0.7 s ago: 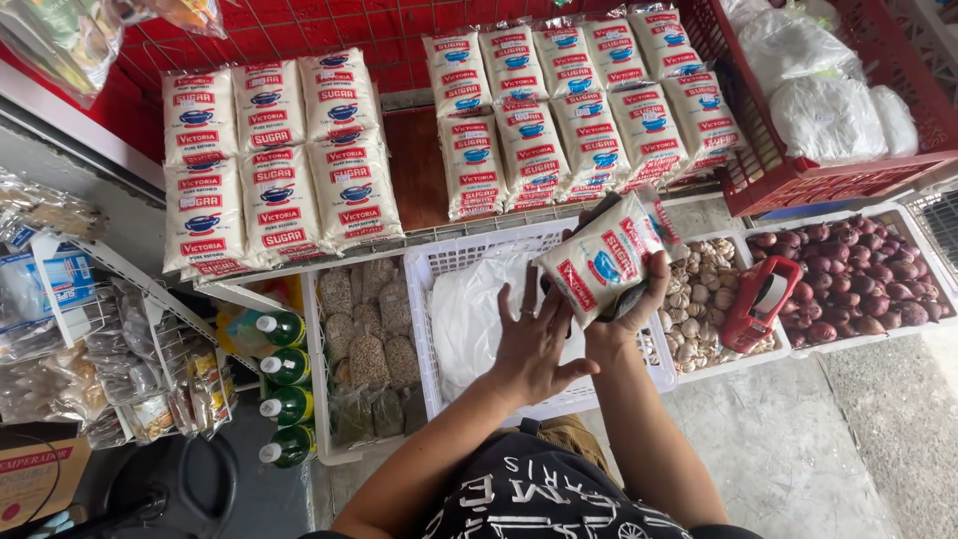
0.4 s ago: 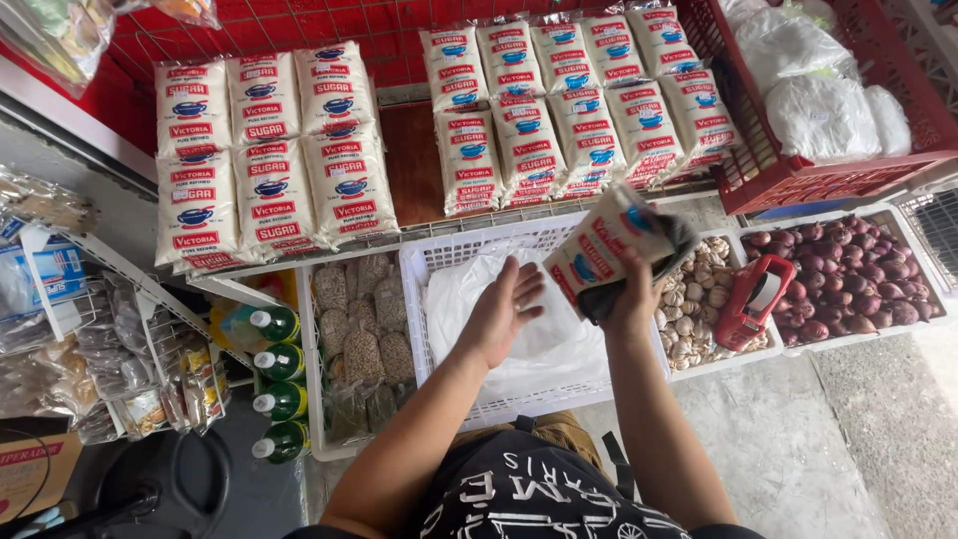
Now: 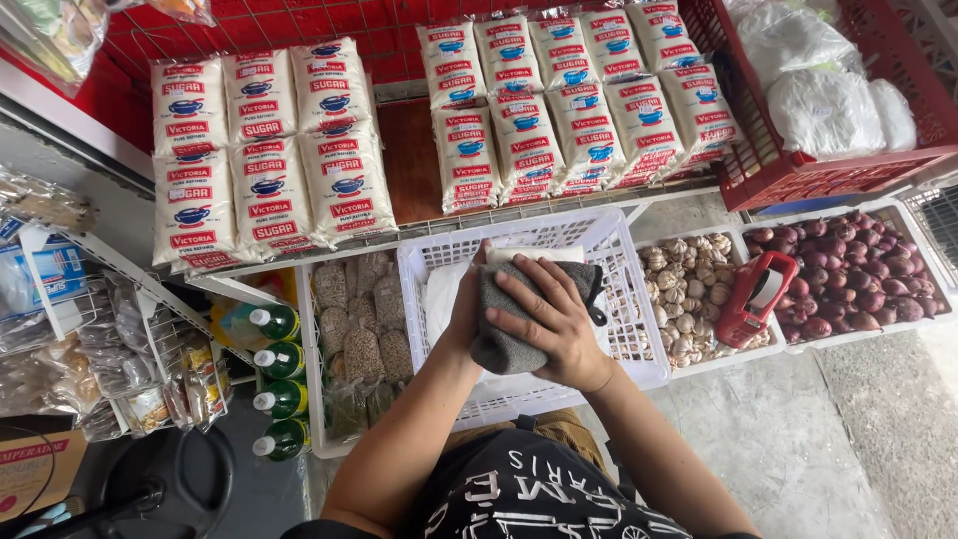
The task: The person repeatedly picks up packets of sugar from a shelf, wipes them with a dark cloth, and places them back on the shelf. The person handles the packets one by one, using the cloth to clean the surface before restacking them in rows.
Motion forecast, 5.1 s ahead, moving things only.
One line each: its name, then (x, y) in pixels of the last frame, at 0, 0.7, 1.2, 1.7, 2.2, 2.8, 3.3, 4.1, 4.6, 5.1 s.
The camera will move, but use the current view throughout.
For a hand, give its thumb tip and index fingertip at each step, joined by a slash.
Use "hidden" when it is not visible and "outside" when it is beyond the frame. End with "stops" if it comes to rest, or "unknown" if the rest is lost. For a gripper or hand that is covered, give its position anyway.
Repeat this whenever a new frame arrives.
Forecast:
Victoria sugar packet: (531, 284) (532, 290) (498, 254) (497, 259) (521, 257) (523, 268) (509, 276) (478, 234) (471, 133) (475, 128)
dark gray cloth: (531, 314) (561, 247) (621, 235) (598, 214) (600, 212) (617, 210) stops
left hand: (485, 243)/(537, 259) (499, 273)/(540, 264) (451, 268)/(490, 248) (454, 281)/(482, 260) (477, 264)/(511, 247) (470, 252)/(512, 259) (503, 259)/(508, 260) (475, 260)/(473, 250) (471, 158)/(459, 142) (475, 164)/(452, 164)
right hand: (498, 347)/(487, 319) (555, 237)/(553, 225) (617, 238)/(631, 220) (567, 256)/(591, 194) (598, 244)/(616, 196) (526, 316)/(526, 261) (533, 309)/(523, 277) (525, 291)/(522, 258) (542, 282)/(531, 260) (547, 276)/(535, 261)

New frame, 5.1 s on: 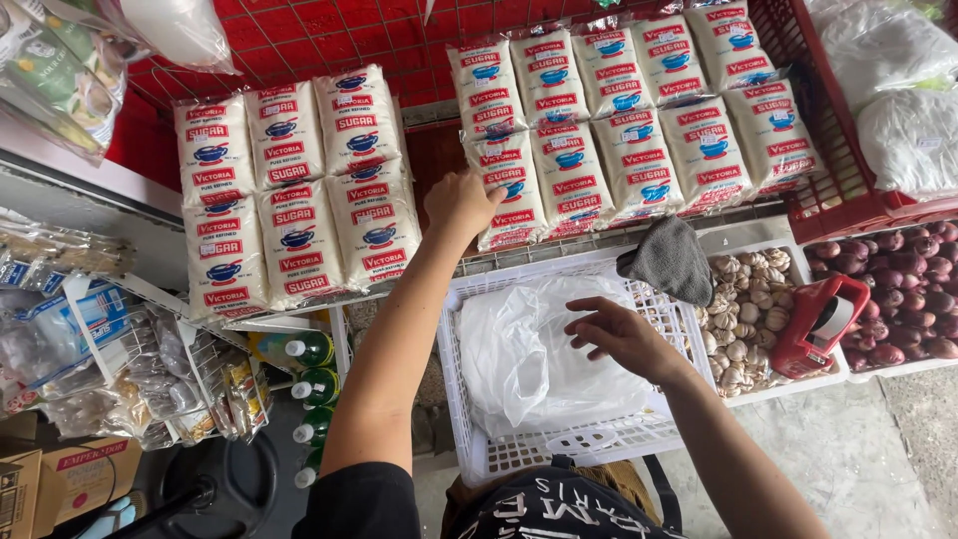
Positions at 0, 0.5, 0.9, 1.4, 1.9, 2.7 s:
left hand: (505, 195)/(480, 192) (535, 174)/(513, 135) (531, 180)/(515, 140) (532, 182)/(514, 141) (532, 180)/(515, 139) (522, 330)/(523, 292)
right hand: (583, 328)/(570, 306) (568, 149)/(562, 130) (546, 173)/(548, 132) (546, 172)/(548, 132) (547, 173)/(550, 140) (582, 335)/(587, 305)

